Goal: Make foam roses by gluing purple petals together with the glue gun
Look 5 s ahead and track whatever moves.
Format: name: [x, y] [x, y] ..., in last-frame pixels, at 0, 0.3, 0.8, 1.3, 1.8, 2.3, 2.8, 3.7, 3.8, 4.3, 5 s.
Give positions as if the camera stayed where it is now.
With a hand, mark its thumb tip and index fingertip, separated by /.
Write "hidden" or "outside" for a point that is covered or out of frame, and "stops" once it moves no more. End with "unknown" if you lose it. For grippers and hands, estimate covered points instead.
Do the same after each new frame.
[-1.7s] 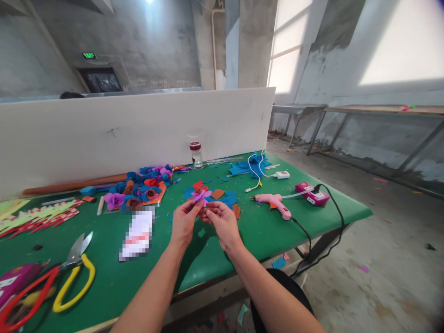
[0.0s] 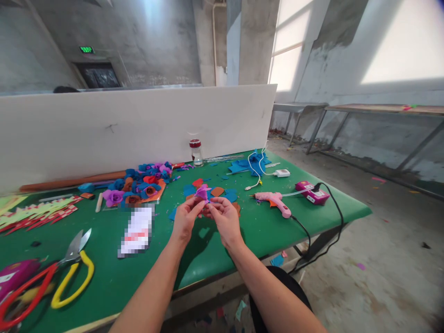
purple foam rose with brown center: [203, 193] [199, 195] [192, 195] [197, 195] [196, 196] [198, 197] [205, 203] [212, 205] [215, 203] stops
left hand: [206, 203]/[207, 202] [204, 202]/[207, 202] [205, 201]/[206, 202] [209, 204]/[208, 204] [207, 204]/[207, 205] [208, 204]/[209, 206] [206, 211]/[208, 211] [212, 212]/[214, 216] [212, 211]/[214, 213] [201, 203]/[206, 213] [201, 202]/[204, 202]
right hand: [208, 204]/[211, 201] [207, 207]/[207, 202] [211, 205]/[208, 198] [209, 209]/[202, 198] [213, 210]/[203, 196] [215, 201]/[212, 198] [212, 208]/[209, 195] [211, 210]/[207, 204] [213, 208]/[210, 203] stops

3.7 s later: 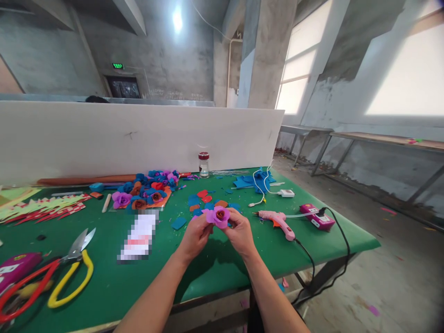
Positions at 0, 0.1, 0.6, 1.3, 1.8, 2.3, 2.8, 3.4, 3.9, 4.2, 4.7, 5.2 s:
purple foam rose with brown center: [219, 216] [221, 215] [220, 216] [222, 214] [215, 215] [210, 209] [215, 211] stops
left hand: [218, 224]/[219, 229] [218, 223]/[220, 225] [209, 214]/[212, 224] [208, 213]/[210, 213] [215, 220]/[215, 215] [207, 214]/[208, 214] [208, 215]/[212, 214] [210, 215]/[212, 208] stops
right hand: [217, 221]/[214, 215] [219, 220]/[216, 214] [221, 220]/[218, 214] [219, 219]/[217, 213] [215, 220]/[214, 213] [229, 209]/[228, 215] [223, 213]/[223, 214] [223, 211]/[223, 214] [222, 213]/[225, 216] [223, 214]/[225, 215] stops

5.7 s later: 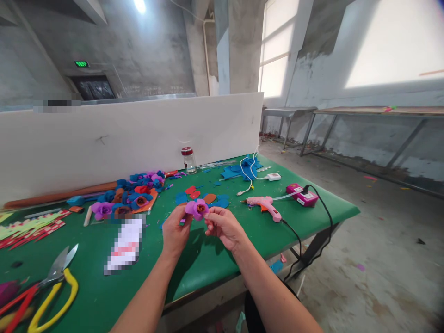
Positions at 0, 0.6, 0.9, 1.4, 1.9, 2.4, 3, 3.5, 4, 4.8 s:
right hand: [204, 216]/[208, 216] [207, 211]/[207, 214] [206, 211]/[207, 212] [206, 209]/[208, 207] [207, 207]/[208, 209] [210, 205]/[210, 210] [206, 208]/[207, 213] [206, 209]/[206, 211] [208, 207]/[208, 211] [204, 213]/[207, 213]

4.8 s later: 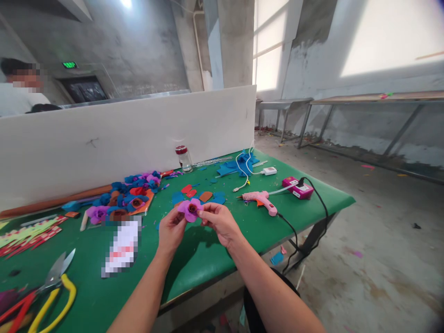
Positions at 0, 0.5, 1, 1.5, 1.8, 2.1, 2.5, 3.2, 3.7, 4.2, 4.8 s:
purple foam rose with brown center: [191, 209] [190, 209] [187, 209] [188, 209] [180, 213] [181, 217] [180, 211] [186, 211] [182, 216] [183, 217] [186, 214]
left hand: [194, 215]/[191, 206] [193, 214]/[190, 205] [191, 214]/[186, 206] [192, 214]/[188, 209] [185, 212]/[183, 208] [184, 214]/[184, 210] [185, 212]/[184, 210] [188, 214]/[187, 215] stops
right hand: [196, 213]/[200, 212] [197, 213]/[199, 212] [196, 211]/[199, 213] [195, 214]/[199, 214] [203, 206]/[205, 208] [195, 213]/[197, 214] [194, 211]/[196, 208] [190, 212]/[191, 211] [196, 209]/[195, 210] [190, 216]/[189, 216] [197, 208]/[200, 216]

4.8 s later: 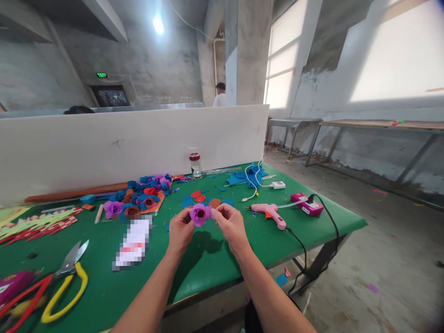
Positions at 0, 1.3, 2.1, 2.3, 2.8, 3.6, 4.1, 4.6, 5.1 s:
purple foam rose with brown center: [201, 215] [208, 224] [210, 225] [210, 226] [209, 224] [209, 225] [209, 224] [205, 220] [204, 220]
left hand: [202, 216]/[202, 215] [206, 222]/[209, 219] [209, 224]/[213, 222] [210, 224]/[212, 223] [210, 224]/[212, 220] [211, 225]/[212, 221] [211, 225]/[213, 220] [207, 221]/[209, 215] [207, 222]/[209, 215]

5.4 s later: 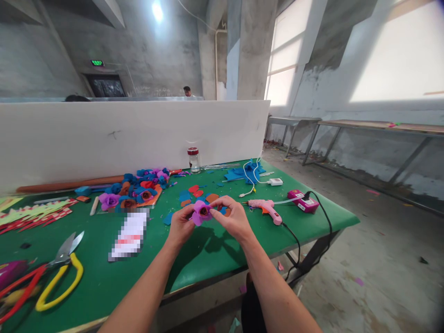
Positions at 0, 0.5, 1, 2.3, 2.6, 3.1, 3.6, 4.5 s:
purple foam rose with brown center: [201, 213] [202, 214] [204, 215] [200, 209] [194, 209] [183, 199] [171, 232] [168, 256]
left hand: [204, 215]/[205, 209] [205, 216]/[207, 209] [206, 216]/[208, 210] [202, 211]/[203, 207] [196, 209]/[196, 203] [188, 207]/[185, 205] [187, 249]/[178, 243] [187, 261]/[179, 247]
right hand: [212, 210]/[209, 208] [211, 206]/[211, 211] [212, 206]/[211, 208] [214, 199]/[214, 204] [217, 198]/[216, 206] [201, 203]/[200, 208] [186, 231]/[188, 230] [187, 264]/[182, 255]

